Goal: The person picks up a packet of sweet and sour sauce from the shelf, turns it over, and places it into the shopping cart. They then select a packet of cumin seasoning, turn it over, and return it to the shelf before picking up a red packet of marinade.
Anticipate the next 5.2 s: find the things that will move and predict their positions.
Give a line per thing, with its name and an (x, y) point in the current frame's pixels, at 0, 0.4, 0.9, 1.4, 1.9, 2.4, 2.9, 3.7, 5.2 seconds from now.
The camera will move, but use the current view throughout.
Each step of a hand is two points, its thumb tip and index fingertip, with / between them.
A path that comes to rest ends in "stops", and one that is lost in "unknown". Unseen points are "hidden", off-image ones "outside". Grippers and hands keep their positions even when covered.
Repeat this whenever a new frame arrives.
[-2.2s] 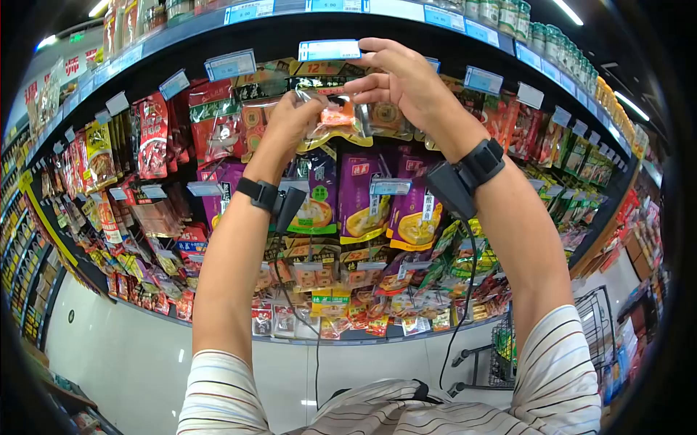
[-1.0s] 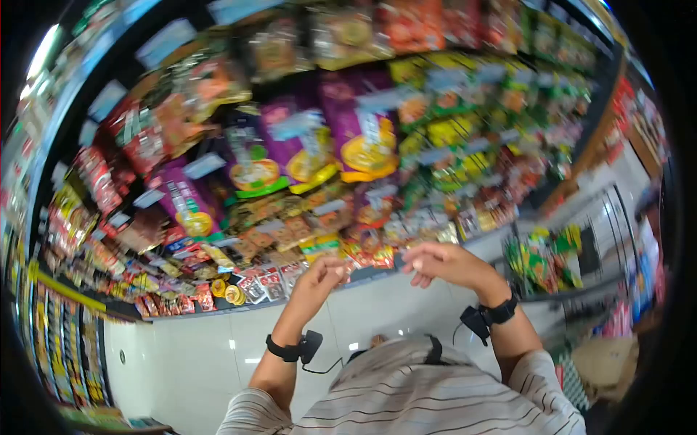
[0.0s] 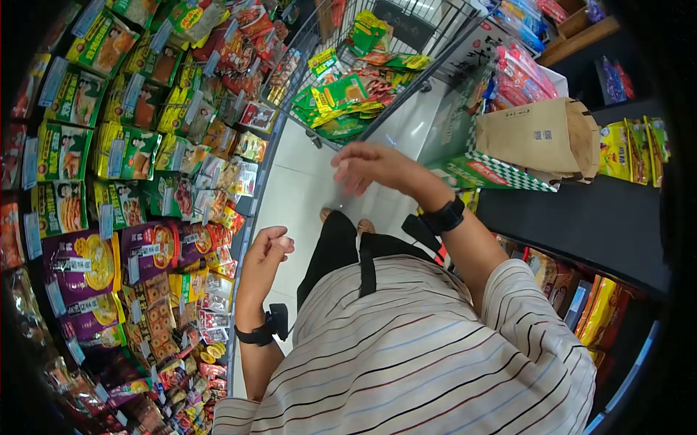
green sweet and sour sauce pouch: (342, 128) (342, 128) (342, 128) (342, 128) (336, 133) (340, 124) (330, 73) (233, 199) (206, 242)
left hand: (283, 238)/(286, 232) (263, 186)/(268, 183) (259, 155)/(267, 161) (290, 109)/(295, 119) (298, 107)/(300, 120) (293, 121)/(298, 131) (265, 156)/(272, 159) (199, 243)/(206, 222) (192, 281)/(197, 269)
right hand: (345, 165)/(335, 167) (364, 19)/(357, 20) (368, 39)/(367, 45) (351, 71)/(352, 75) (347, 134)/(338, 131) (336, 110)/(337, 112) (322, 59)/(327, 65) (175, 170)/(173, 183) (223, 247)/(218, 242)

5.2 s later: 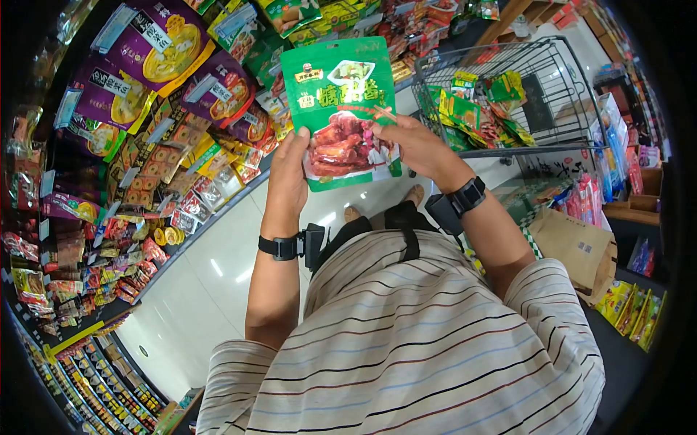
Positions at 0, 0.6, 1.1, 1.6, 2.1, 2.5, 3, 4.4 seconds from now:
green sweet and sour sauce pouch: (342, 113) (315, 113) (306, 109) (307, 109) (309, 109) (308, 108) (292, 111) (260, 133)
left hand: (303, 131)/(313, 127) (291, 136)/(299, 127) (283, 135)/(291, 128) (284, 133)/(291, 122) (286, 136)/(289, 129) (303, 139)/(280, 124) (300, 131)/(299, 124) (267, 147)/(294, 129)
right hand: (375, 127)/(362, 121) (354, 134)/(343, 129) (350, 128)/(343, 128) (352, 127)/(344, 129) (351, 130)/(342, 129) (343, 128)/(336, 127) (322, 137)/(311, 130) (334, 140)/(326, 149)

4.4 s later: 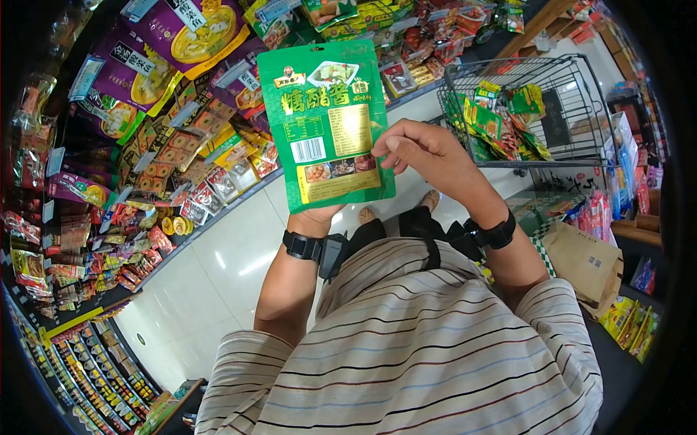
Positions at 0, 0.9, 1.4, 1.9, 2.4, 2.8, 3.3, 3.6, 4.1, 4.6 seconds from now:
green sweet and sour sauce pouch: (328, 124) (334, 126) (343, 118) (375, 110) (383, 124) (376, 123) (370, 126) (339, 134) (311, 116) (314, 87)
left hand: (311, 141)/(342, 124) (324, 137)/(351, 124) (340, 137)/(360, 129) (367, 123)/(357, 113) (356, 125)/(352, 121) (349, 129)/(353, 123) (370, 129)/(367, 131) (337, 134)/(339, 140) (307, 113)/(307, 118) (307, 83)/(309, 89)
right hand: (393, 140)/(381, 149) (389, 140)/(377, 142) (374, 135)/(363, 131) (373, 129)/(361, 126) (404, 127)/(392, 125) (407, 121)/(393, 119) (407, 114)/(396, 116) (416, 99)/(407, 104) (379, 89)/(372, 97) (372, 90)/(368, 99)

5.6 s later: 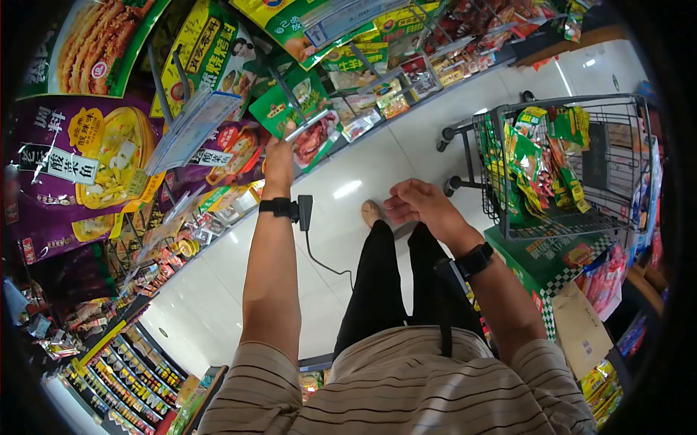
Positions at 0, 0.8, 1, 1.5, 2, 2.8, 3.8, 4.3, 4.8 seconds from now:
green sweet and sour sauce pouch: (297, 117) (284, 86) stops
yellow and green cumin seasoning packet: (524, 156) (524, 156) (524, 156) (524, 156) (523, 153) (527, 154) (626, 244) (620, 253) (600, 242)
left hand: (290, 124)/(295, 124) (319, 157)/(318, 150) (362, 192)/(357, 186) (458, 222)/(444, 217) (463, 232)/(448, 233) (473, 230)/(460, 229) (608, 244)/(599, 221) (597, 263)/(597, 245) (579, 268)/(578, 247)
right hand: (402, 186)/(394, 195) (471, 206)/(459, 210) (556, 188)/(543, 184) (550, 139)/(547, 140) (501, 152)/(509, 150) (514, 156)/(515, 156) (660, 245)/(659, 248) (662, 233)/(650, 218) (605, 263)/(596, 242)

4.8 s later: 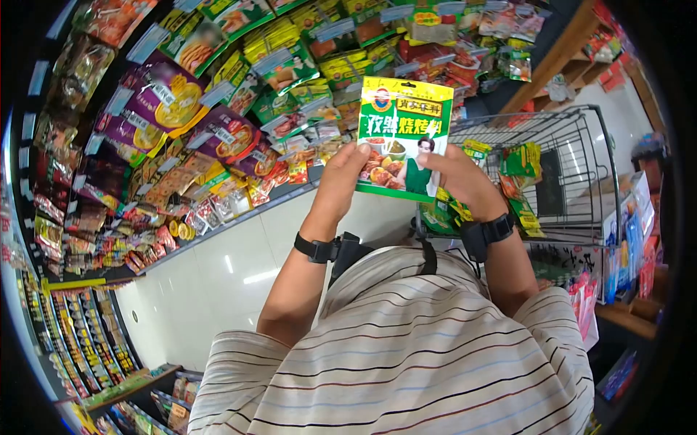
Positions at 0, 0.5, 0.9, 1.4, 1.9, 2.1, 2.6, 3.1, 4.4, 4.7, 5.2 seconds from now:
yellow and green cumin seasoning packet: (402, 139) (385, 145) (380, 145) (380, 143) (360, 123) (312, 117) (284, 122) (251, 110) (234, 117) (222, 125) (222, 133)
left hand: (369, 147)/(379, 145) (366, 165)/(369, 155) (360, 167)/(364, 158) (363, 162)/(366, 154) (360, 163)/(342, 140) (338, 153)/(337, 136) (268, 136)/(283, 125) (243, 127)/(257, 117) (224, 130)/(237, 124) (208, 137)/(224, 131) (203, 141)/(223, 137)
right hand: (421, 157)/(409, 147) (402, 167)/(393, 154) (399, 165)/(389, 160) (398, 165)/(390, 158) (368, 153)/(365, 141) (347, 174)/(341, 143) (333, 130)/(330, 119) (289, 120)/(288, 112) (255, 122)/(255, 115) (244, 126)/(243, 120) (246, 134)/(246, 127)

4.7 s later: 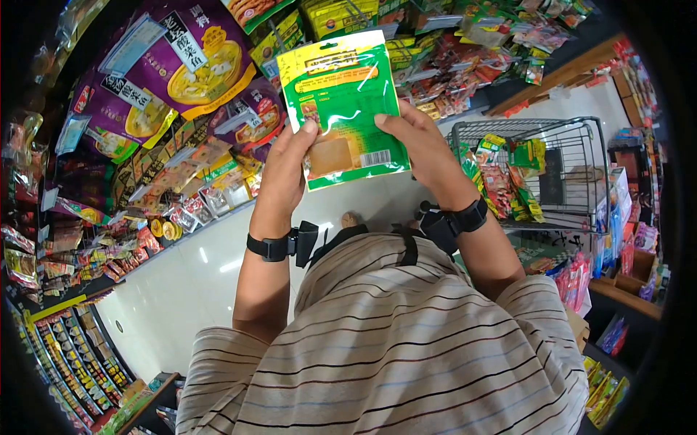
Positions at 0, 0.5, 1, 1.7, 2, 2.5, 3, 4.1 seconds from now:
yellow and green cumin seasoning packet: (344, 110) (342, 121) (336, 122) (353, 105) (331, 111) (296, 134) (281, 140) (248, 152)
left hand: (309, 123)/(324, 116) (300, 128)/(322, 125) (315, 141)/(322, 127) (334, 135)/(331, 119) (282, 130)/(291, 128) (261, 146)/(274, 137) (257, 157)/(266, 147) (228, 170)/(234, 161)
right hand: (380, 118)/(367, 107) (379, 128)/(366, 116) (396, 123)/(389, 116) (379, 118)/(370, 113) (367, 118)/(359, 115) (329, 130)/(318, 129) (315, 136)/(306, 134) (323, 96)/(315, 98)

